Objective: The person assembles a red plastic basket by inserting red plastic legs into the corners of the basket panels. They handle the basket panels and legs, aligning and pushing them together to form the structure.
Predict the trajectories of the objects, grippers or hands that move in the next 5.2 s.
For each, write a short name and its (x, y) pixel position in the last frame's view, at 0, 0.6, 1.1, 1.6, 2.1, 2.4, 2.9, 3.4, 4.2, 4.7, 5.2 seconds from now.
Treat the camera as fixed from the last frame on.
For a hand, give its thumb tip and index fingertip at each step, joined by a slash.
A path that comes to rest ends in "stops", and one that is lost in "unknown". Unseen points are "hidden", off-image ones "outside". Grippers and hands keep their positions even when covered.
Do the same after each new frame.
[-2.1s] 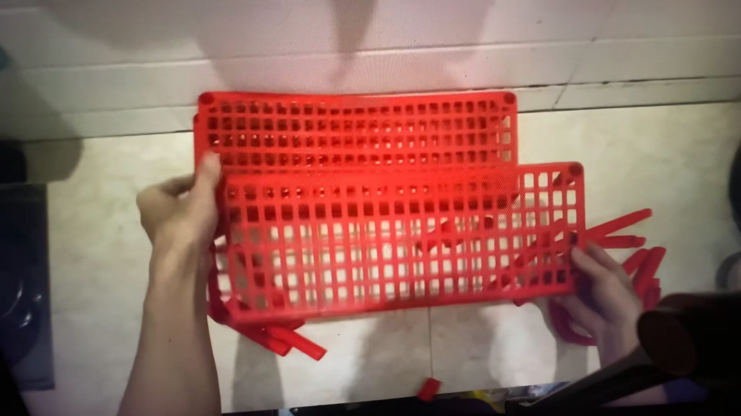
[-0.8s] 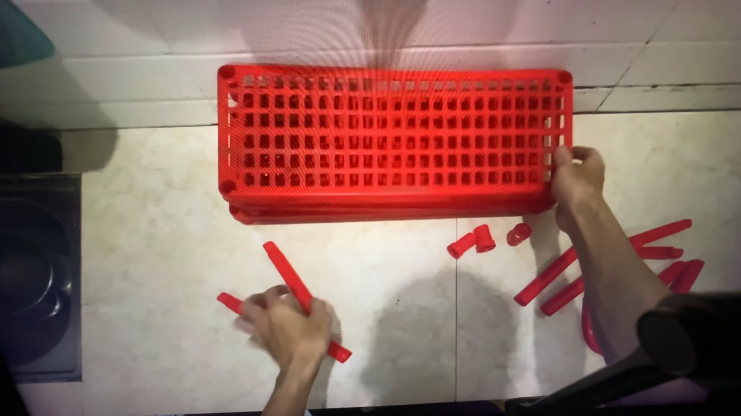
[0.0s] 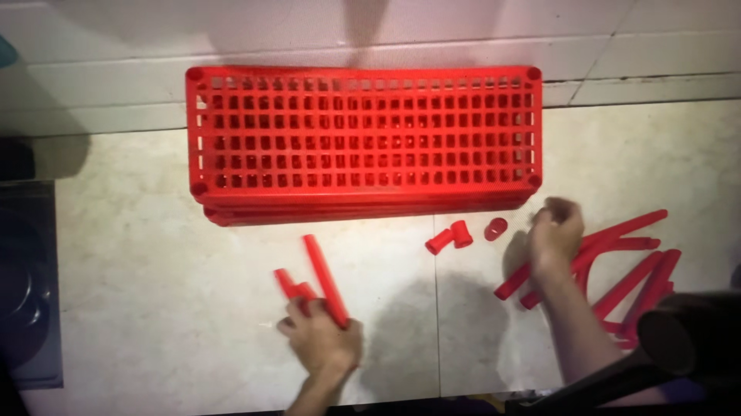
straight red plastic leg: (328, 284) (410, 283) (424, 275) (480, 257) (528, 239) (498, 213) stops
straight red plastic leg: (289, 289) (374, 290) (393, 297) (442, 315) (436, 275) (457, 249) (515, 258) (515, 258) (486, 259) (536, 242) (536, 242)
straight red plastic leg: (308, 297) (391, 300) (417, 300) (447, 299) (470, 281) (499, 248) (509, 244) stops
straight red plastic leg: (518, 278) (518, 278) (518, 278) (518, 278) (518, 278) (539, 245) (518, 247) stops
straight red plastic leg: (626, 285) (626, 285) (626, 285) (626, 285) (626, 285) (626, 285) (626, 285) (629, 261) (628, 236) (618, 238) (623, 224)
straight red plastic leg: (652, 291) (652, 291) (652, 291) (652, 291) (652, 291) (652, 291) (652, 291) (653, 262) (650, 235) (653, 228) (646, 222)
small red plastic foot cap: (439, 242) (439, 242) (439, 242) (439, 242) (439, 242) (439, 242) (439, 242) (413, 229) (404, 251) (404, 263) (419, 290)
left hand: (349, 326)/(322, 304) (402, 334)/(361, 289) (409, 313)/(391, 304) (464, 300)/(443, 297) (482, 268)/(445, 253) (493, 270)/(453, 222) (441, 274)/(414, 243) (436, 277)/(405, 237) (463, 312)/(451, 267) (445, 304)/(416, 258) (435, 301)/(419, 276)
right hand: (548, 212)/(550, 202) (485, 276)/(479, 267) (452, 302)/(448, 289) (455, 279)/(467, 275) (505, 265)/(512, 255) (512, 273)/(509, 265) (581, 278)/(592, 271) (549, 293)/(600, 270) (563, 261)/(609, 242) (552, 267)/(584, 253) (562, 252)/(575, 237)

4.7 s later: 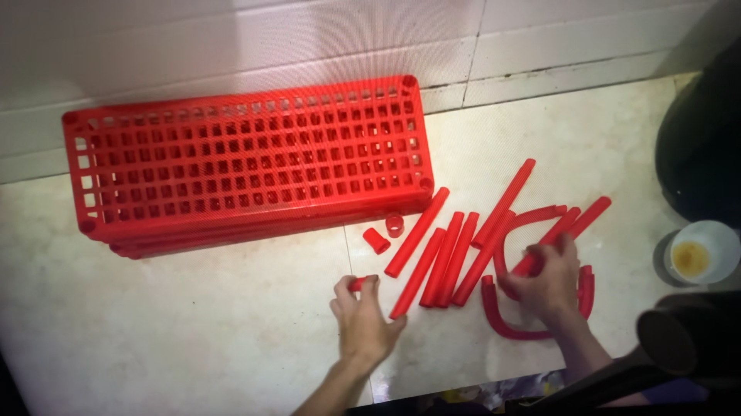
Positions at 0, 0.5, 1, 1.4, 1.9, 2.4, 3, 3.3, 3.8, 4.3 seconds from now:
straight red plastic leg: (418, 273) (418, 273) (418, 273) (418, 273) (418, 273) (435, 257) (461, 245) stops
straight red plastic leg: (442, 259) (442, 259) (442, 259) (442, 259) (442, 259) (457, 252) (473, 250) stops
straight red plastic leg: (457, 259) (457, 259) (457, 259) (457, 259) (457, 259) (472, 251) (487, 253) stops
straight red plastic leg: (483, 259) (483, 259) (479, 248) (510, 244) stops
straight red plastic leg: (546, 242) (551, 228) (570, 235) stops
red U-shaped handle: (500, 260) (500, 260) (500, 260) (500, 260) (500, 260) (500, 260) (500, 260) (526, 263) (545, 248) (382, 294)
red U-shaped handle: (533, 335) (533, 335) (533, 335) (533, 335) (546, 333) (555, 336) stops
small red plastic foot cap: (361, 283) (378, 309) (400, 306) (405, 311) (415, 315) (417, 315) (421, 321) (428, 305) (429, 299) hidden
left hand: (404, 321)/(373, 277) (394, 319)/(378, 294) (401, 321)/(396, 296) (405, 323)/(398, 296) (416, 327)/(408, 307) (374, 282)/(358, 264) (430, 339)/(414, 304) (435, 308)/(414, 283) (431, 303)/(406, 279) (376, 279)/(367, 279)
right hand: (506, 272)/(533, 255) (513, 256)/(523, 241) (471, 272)/(470, 261) (513, 277)/(518, 270) (495, 309)/(503, 298) (440, 320)/(430, 280) (487, 300)/(495, 266) (519, 304)/(528, 281) (513, 272)/(521, 260) (457, 301)/(470, 279)

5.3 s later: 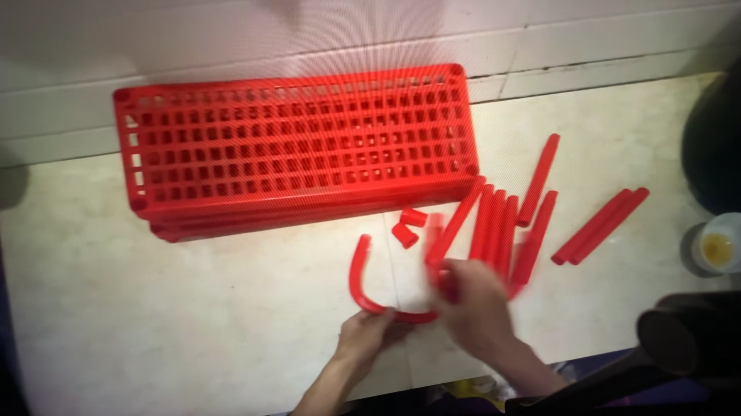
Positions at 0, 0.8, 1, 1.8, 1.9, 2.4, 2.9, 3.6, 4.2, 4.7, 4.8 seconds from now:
straight red plastic leg: (456, 221) (456, 221) (456, 221) (456, 221) (456, 221) (455, 225) (458, 233) (443, 243) (449, 246) stops
straight red plastic leg: (480, 229) (480, 229) (480, 229) (480, 229) (480, 229) (465, 240) (470, 247) (458, 253) (462, 254) stops
straight red plastic leg: (493, 235) (493, 235) (493, 235) (493, 235) (493, 235) (493, 235) (493, 235) (471, 251) (477, 245) stops
straight red plastic leg: (535, 237) (535, 237) (535, 237) (510, 232) (508, 233) (518, 240) (519, 260) (512, 275) (517, 268) (519, 259) (519, 262)
straight red plastic leg: (538, 180) (538, 180) (538, 180) (538, 180) (538, 180) (538, 180) (534, 184) (508, 217) stops
straight red plastic leg: (592, 226) (592, 226) (592, 226) (592, 226) (592, 226) (616, 207) (558, 190) (528, 219) stops
straight red plastic leg: (609, 225) (609, 225) (609, 225) (609, 225) (609, 225) (623, 218) (570, 201) (540, 240) (544, 236) stops
red U-shaped handle: (380, 309) (370, 302) (352, 305) (298, 302) stops
red U-shaped handle: (465, 295) (384, 306) (365, 312) (333, 319) stops
small red plastic foot cap: hidden hidden (454, 290) (454, 290) (454, 290) hidden hidden hidden (453, 316) (459, 308) (460, 308)
left hand: (390, 308)/(400, 309) (374, 289)/(377, 290) (346, 294)/(354, 293) (405, 274)/(384, 252) (423, 274)/(400, 246) (462, 308)/(439, 256) (472, 328)/(461, 260) (477, 308)/(444, 263) (462, 339)/(458, 265) (471, 327)/(453, 270) (472, 327)/(454, 270)
right hand: (435, 290)/(443, 267) (442, 279)/(442, 266) (484, 281)/(494, 260) (478, 282)/(502, 252) (482, 280)/(503, 250) (570, 235)/(606, 213) (508, 218)/(531, 187) (509, 269)/(522, 239) (505, 259)/(534, 223) (508, 247)/(511, 223) (509, 250)/(513, 226)

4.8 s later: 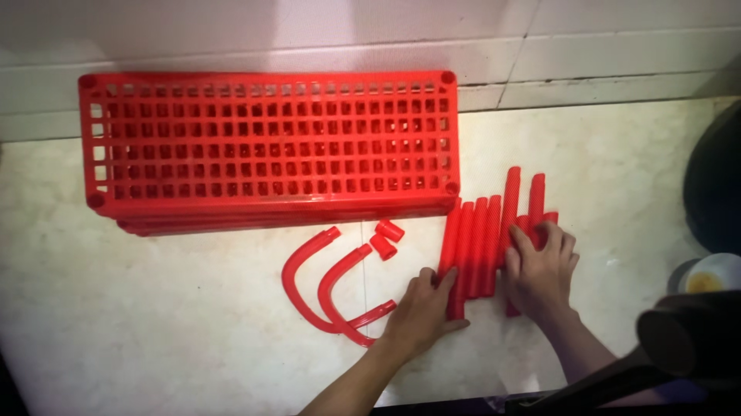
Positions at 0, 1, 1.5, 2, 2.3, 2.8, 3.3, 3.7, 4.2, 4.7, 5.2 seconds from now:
straight red plastic leg: (450, 244) (458, 224) (462, 223) (466, 218) (467, 220) (467, 220) (447, 217) (442, 230) (448, 240) stops
straight red plastic leg: (476, 247) (476, 247) (489, 223) (491, 223) (493, 225) (493, 233) (474, 231) (469, 242) (478, 265) stops
straight red plastic leg: (491, 246) (491, 246) (501, 229) (504, 229) (507, 231) (507, 238) (488, 238) (482, 251) (493, 245) stops
straight red plastic leg: (518, 265) (524, 245) (533, 238) (533, 238) (533, 238) (538, 239) (517, 241) (511, 250) (520, 253) (517, 256) (518, 265)
straight red plastic leg: (508, 215) (508, 215) (508, 215) (508, 215) (508, 215) (508, 215) (502, 223) (496, 227) (504, 229) (503, 237) (506, 241)
straight red plastic leg: (535, 220) (549, 214) (553, 211) (553, 211) (553, 211) (558, 209) (530, 218) (525, 234) (533, 232) (529, 238) (529, 244)
straight red plastic leg: (549, 237) (554, 253) (557, 270) (557, 270) (557, 270) (572, 254) (545, 245) (536, 259) (548, 249) stops
small red plastic foot cap: (456, 307) (444, 307) (439, 306) (406, 280) (404, 266) (426, 289) hidden hidden hidden hidden hidden
small red plastic foot cap: (389, 231) (389, 231) (389, 231) (389, 231) (394, 234) (407, 252) (422, 272) stops
left hand: (466, 327)/(451, 269) (454, 324)/(441, 290) (451, 319)/(432, 303) (416, 283)/(397, 263) (410, 275)/(398, 242) (427, 298)/(432, 270) (473, 330)/(491, 252) (466, 317)/(477, 267) (463, 323)/(478, 274) (474, 327)/(482, 280) (459, 327)/(474, 275)
right hand: (509, 252)/(513, 228) (512, 293)/(533, 256) (450, 282)/(441, 256) (460, 277)/(452, 258) (470, 283)/(464, 259) (518, 271)/(554, 232) (505, 273)/(533, 236) (498, 279)/(527, 250) (502, 317)/(498, 246) (500, 303)/(506, 255) (506, 318)/(523, 253)

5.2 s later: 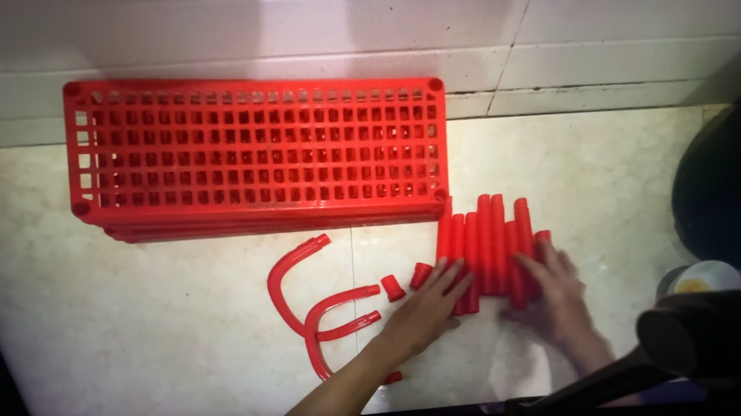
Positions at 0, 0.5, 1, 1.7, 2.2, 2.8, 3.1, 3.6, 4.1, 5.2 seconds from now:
straight red plastic leg: (443, 243) (449, 241) (450, 230) (447, 226) (448, 228) (481, 221) stops
straight red plastic leg: (457, 260) (463, 260) (462, 250) (462, 245) (462, 249) (495, 242) stops
straight red plastic leg: (471, 262) (478, 261) (476, 254) (476, 248) (476, 250) (509, 242) stops
straight red plastic leg: (514, 266) (521, 269) (518, 266) (520, 244) (517, 249) (546, 241) stops
straight red plastic leg: (499, 244) (499, 244) (499, 244) (503, 229) (503, 238) (536, 229) stops
straight red plastic leg: (526, 245) (533, 244) (530, 242) (532, 241) (531, 249) (562, 244) stops
straight red plastic leg: (543, 254) (549, 255) (547, 242) (549, 240) (546, 251) (581, 248) stops
red U-shaped handle: (278, 300) (278, 300) (278, 300) (278, 300) (278, 300) (295, 294) (295, 292) (309, 297) (314, 296) (404, 299)
red U-shaped handle: (311, 340) (311, 340) (311, 340) (311, 340) (311, 340) (330, 339) (337, 339) (328, 331) (335, 324) (430, 317)
small red plastic foot cap: (393, 288) (393, 288) (393, 288) (393, 288) (393, 288) (406, 281) (416, 276) (440, 288) (452, 310) hidden
small red plastic foot cap: (420, 275) (420, 275) (420, 275) (420, 275) (420, 275) (436, 274) hidden hidden hidden hidden
left hand: (456, 328)/(470, 276) (442, 334)/(473, 280) (458, 310)/(468, 265) (472, 310)/(483, 266) (469, 306)/(480, 273) (368, 322)/(323, 277) (367, 316)/(332, 291) (318, 293)/(301, 296) (337, 305)/(306, 292) (412, 289)/(383, 288)
right hand: (502, 318)/(519, 254) (532, 307)/(530, 252) (520, 319)/(512, 246) (525, 290)/(496, 253) (517, 308)/(501, 261) (417, 346)/(410, 270) (417, 314)/(410, 280) (436, 318)/(434, 288) (449, 344)/(443, 309) (520, 284)/(525, 277)

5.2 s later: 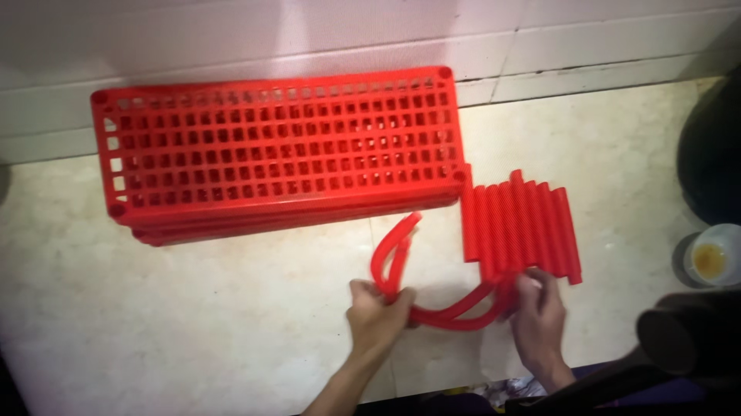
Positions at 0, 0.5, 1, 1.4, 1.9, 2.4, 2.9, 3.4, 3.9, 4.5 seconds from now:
red perforated basket panel: (279, 143) (279, 143) (279, 143) (279, 143) (279, 143) (291, 140) (301, 179) (300, 263) (296, 291) (280, 297)
red U-shaped handle: (394, 300) (481, 276) (547, 239) (536, 239) (554, 238) stops
red U-shaped handle: (417, 317) (501, 288) (561, 244) (550, 243) (566, 244) (593, 257) stops
left hand: (410, 290)/(382, 290) (473, 265)/(438, 258) (367, 253)/(363, 256) (323, 242)/(323, 251) (286, 205)/(299, 219) (294, 181)/(304, 196) (300, 231)/(313, 219) (294, 311)/(306, 296) (357, 350)/(340, 354) (382, 312)/(391, 282)
right hand: (518, 278)/(523, 271) (543, 274)/(547, 268) (594, 246)/(609, 243) (595, 247)/(603, 253) (604, 260)/(618, 261) (555, 267)/(560, 257) (505, 239)/(476, 248) (478, 248)/(458, 247) (458, 274)/(437, 278) (459, 255)/(439, 267)

